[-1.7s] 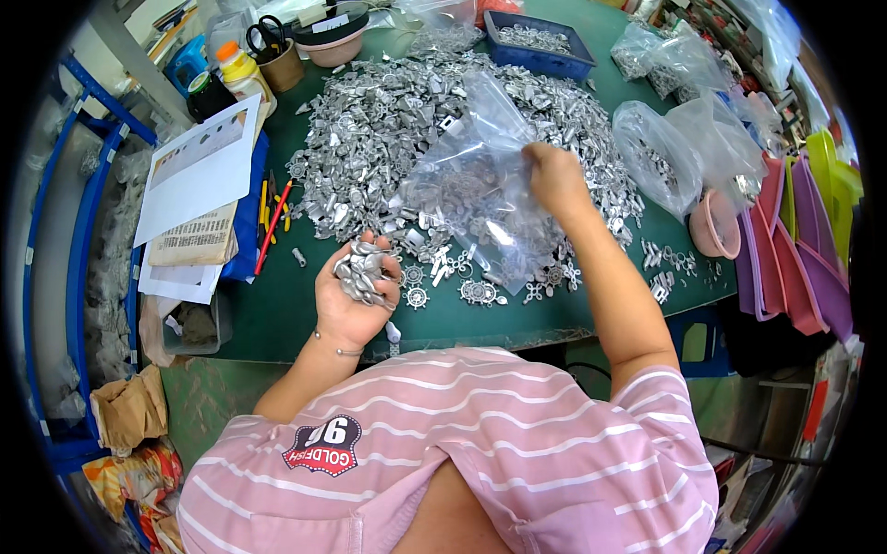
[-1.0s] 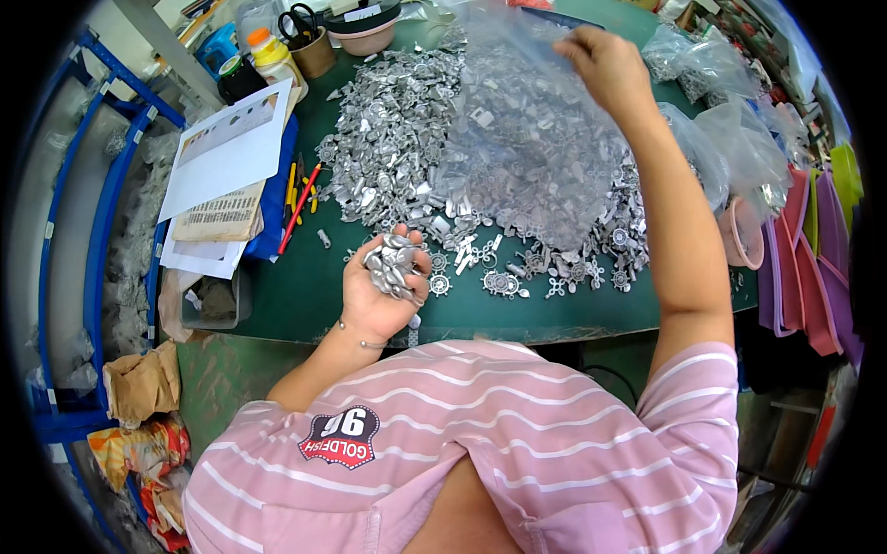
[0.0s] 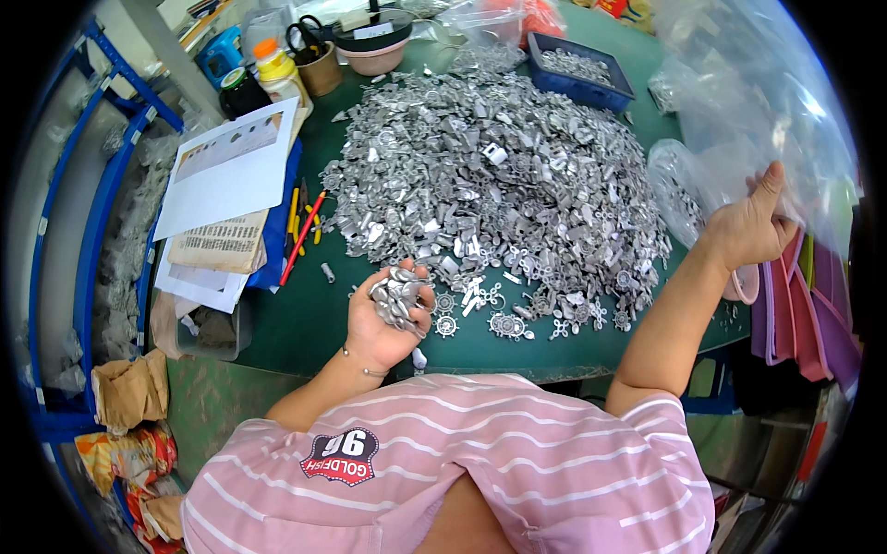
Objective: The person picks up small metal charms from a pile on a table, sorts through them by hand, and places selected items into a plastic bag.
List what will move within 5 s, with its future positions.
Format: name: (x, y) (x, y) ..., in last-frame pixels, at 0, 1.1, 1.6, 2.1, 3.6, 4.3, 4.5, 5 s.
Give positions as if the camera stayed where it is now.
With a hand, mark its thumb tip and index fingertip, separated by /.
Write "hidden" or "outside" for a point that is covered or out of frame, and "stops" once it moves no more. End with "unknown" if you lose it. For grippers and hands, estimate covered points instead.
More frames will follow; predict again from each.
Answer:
clear plastic bag: (748, 111) (586, 112) (446, 187) (493, 214) (530, 271) (450, 262) (460, 275) (445, 272)
handful of oval silver charms: (398, 298) (398, 299) (431, 299) (414, 245) hidden hidden hidden hidden
left hand: (388, 270)/(404, 261) (388, 268)/(406, 261) (420, 263)/(445, 263) (382, 215)/(410, 207) (467, 282)/(476, 285) (366, 243)/(393, 204) (401, 278)/(413, 272) (384, 251)/(350, 214)
right hand: (765, 153)/(758, 166) (629, 122)/(617, 121) (445, 250)/(433, 222) (434, 224)/(423, 207) (633, 222)/(623, 222) (526, 266)/(516, 258) (542, 228)/(528, 241) (526, 330)/(526, 283)

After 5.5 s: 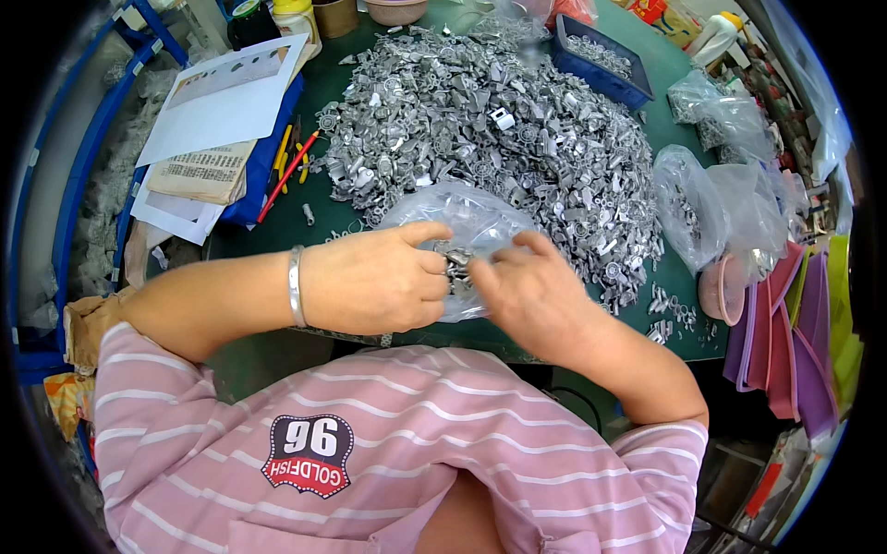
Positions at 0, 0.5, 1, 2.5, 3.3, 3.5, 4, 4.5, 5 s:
clear plastic bag: (457, 242) (476, 252) (441, 292) (370, 349) (370, 324) (369, 319) (372, 321) (376, 322) (364, 256)
handful of oval silver charms: (457, 266) (474, 237) (437, 295) (374, 349) hidden hidden hidden (375, 337) (376, 323)
left hand: (412, 307)/(406, 295) (361, 279)/(351, 262) (339, 335)/(320, 304) (306, 393)/(287, 375) (323, 378)/(307, 351) (325, 371)/(316, 344) (321, 375)/(310, 346) (308, 374)/(300, 343) (316, 337)/(317, 276)
right hand: (500, 303)/(491, 284) (586, 324)/(588, 312) (541, 362)/(543, 356) (426, 267)/(403, 251) (400, 187)/(401, 181) (390, 247)/(389, 236) (406, 162)/(397, 139) (487, 105)/(490, 91) (511, 87)/(509, 85)

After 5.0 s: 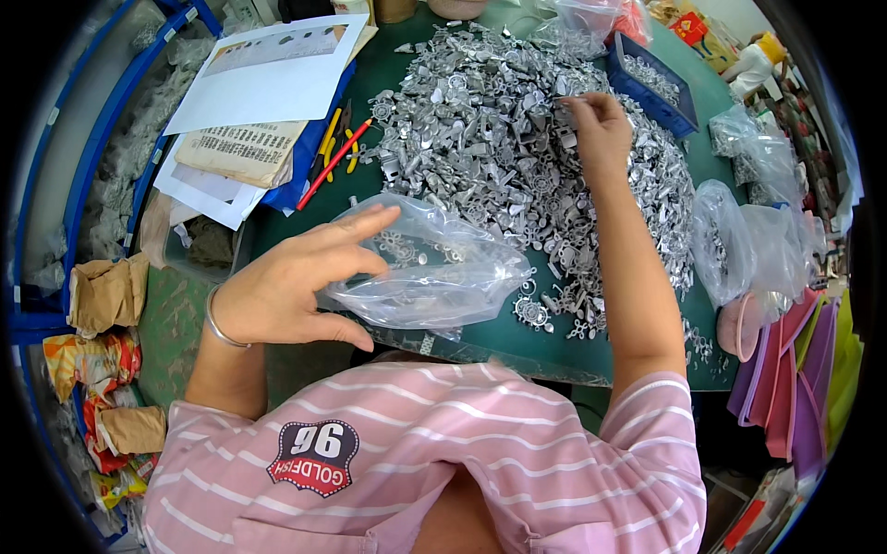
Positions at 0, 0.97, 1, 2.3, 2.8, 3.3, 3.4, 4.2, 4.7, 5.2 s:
handful of oval silver charms: (420, 333) (429, 310) stops
left hand: (365, 349)/(372, 284) (523, 102)/(516, 92) (525, 105)/(517, 94) (518, 131)/(517, 118) (526, 130)/(524, 121) (450, 121)/(447, 142) (435, 184)/(432, 186) (461, 141)/(452, 131) (424, 100)/(421, 100) (454, 136)/(444, 131)
right hand: (573, 101)/(569, 98) (542, 139)/(554, 143) (538, 141)/(551, 144) (538, 154)/(540, 144) (631, 149)/(624, 141) (550, 189)/(555, 168) (550, 191)/(557, 169) (483, 120)/(488, 115) (495, 108)/(499, 115) (508, 106)/(505, 114)

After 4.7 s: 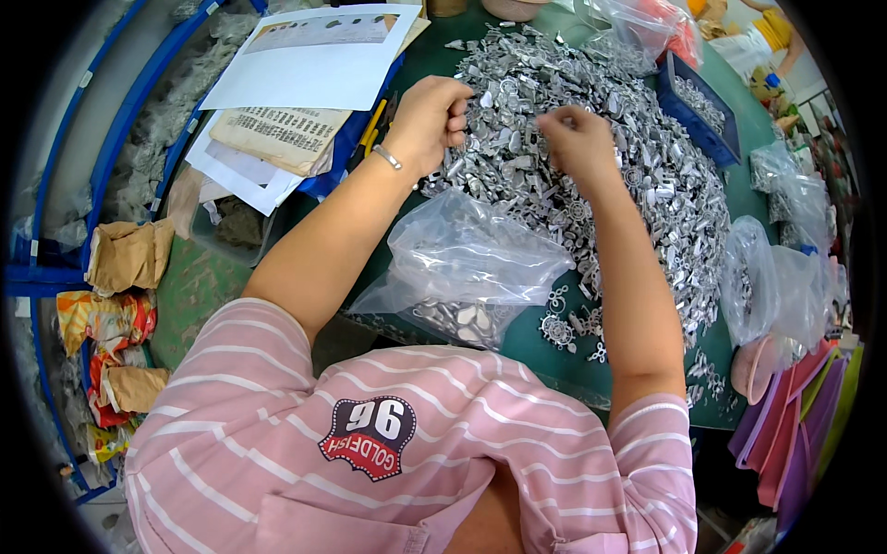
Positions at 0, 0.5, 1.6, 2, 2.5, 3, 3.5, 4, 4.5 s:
left hand: (476, 101)/(473, 102) (501, 140)/(492, 134) (463, 157)/(458, 149) (464, 147)/(458, 141) (448, 127)/(442, 123) (490, 104)/(481, 96) (483, 97)/(478, 94) (521, 59)/(515, 55) (514, 66)/(513, 61)
right hand: (546, 118)/(549, 125) (560, 118)/(556, 125) (517, 159)/(516, 156) (532, 137)/(533, 139) (499, 243)/(501, 235) (510, 102)/(510, 78) (564, 113)/(563, 110) (551, 92)/(551, 85) (546, 69)/(544, 61)

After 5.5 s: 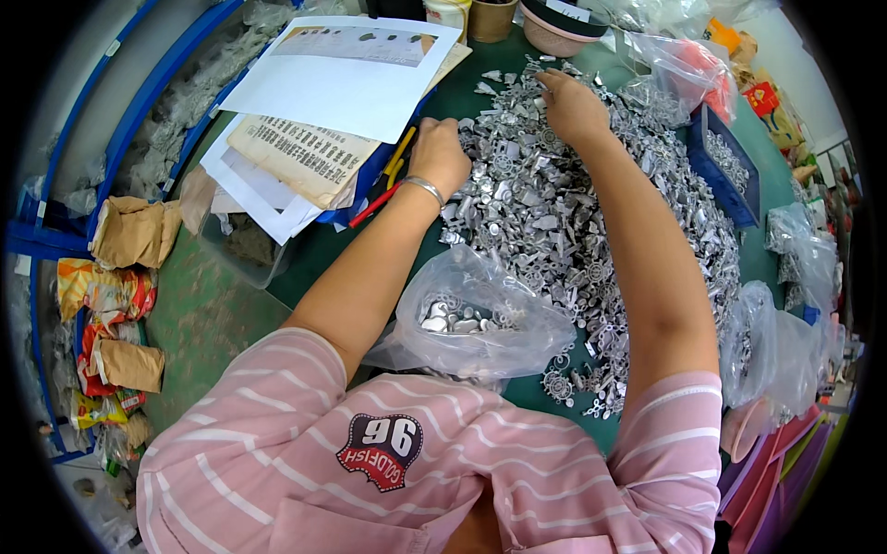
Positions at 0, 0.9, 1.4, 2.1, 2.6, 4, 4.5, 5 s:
clear plastic bag: (474, 321) (474, 321) (474, 321) (475, 344) (503, 313) (493, 296) (493, 296) (538, 284)
handful of oval silver charms: (456, 323) (456, 323) (456, 323) (472, 340) (494, 305) (491, 294) (491, 294) (521, 308)
left hand: (454, 149)/(455, 131) (469, 128)/(465, 121) (493, 295)/(488, 285) (436, 356)/(429, 321) (424, 338)/(453, 279) unknown
right hand: (550, 98)/(541, 75) (580, 95)/(578, 86) (510, 319)/(503, 295) (514, 362)/(537, 331) (579, 353)/(572, 335) unknown

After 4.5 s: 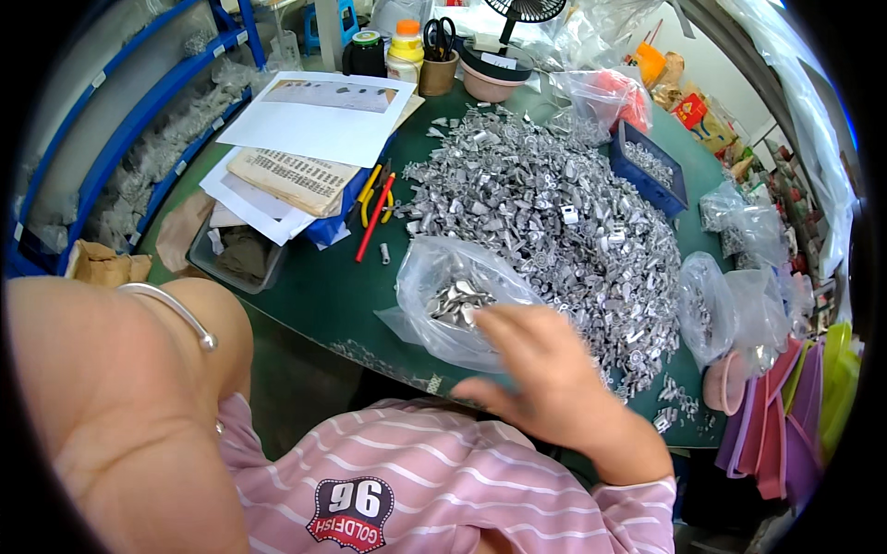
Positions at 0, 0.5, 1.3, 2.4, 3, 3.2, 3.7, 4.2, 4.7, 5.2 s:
clear plastic bag: (457, 302) (503, 279) (614, 120) (564, 132) (564, 132) (564, 132) (564, 132) (564, 132) hidden hidden
handful of oval silver charms: (460, 302) (490, 304) (609, 173) (558, 131) (558, 131) (558, 131) (558, 131) hidden hidden hidden
small silver charm: hidden hidden hidden hidden (618, 258) (614, 315) (675, 436) hidden hidden hidden
right hand: (485, 385)/(496, 312) (555, 288)/(554, 268) (663, 82)/(653, 64) (515, 331)/(523, 300) (620, 261)/(620, 259) (625, 309)/(619, 305) (684, 427)/(681, 426) (650, 391)/(654, 386) (647, 373)/(645, 374) (588, 386)/(602, 375)

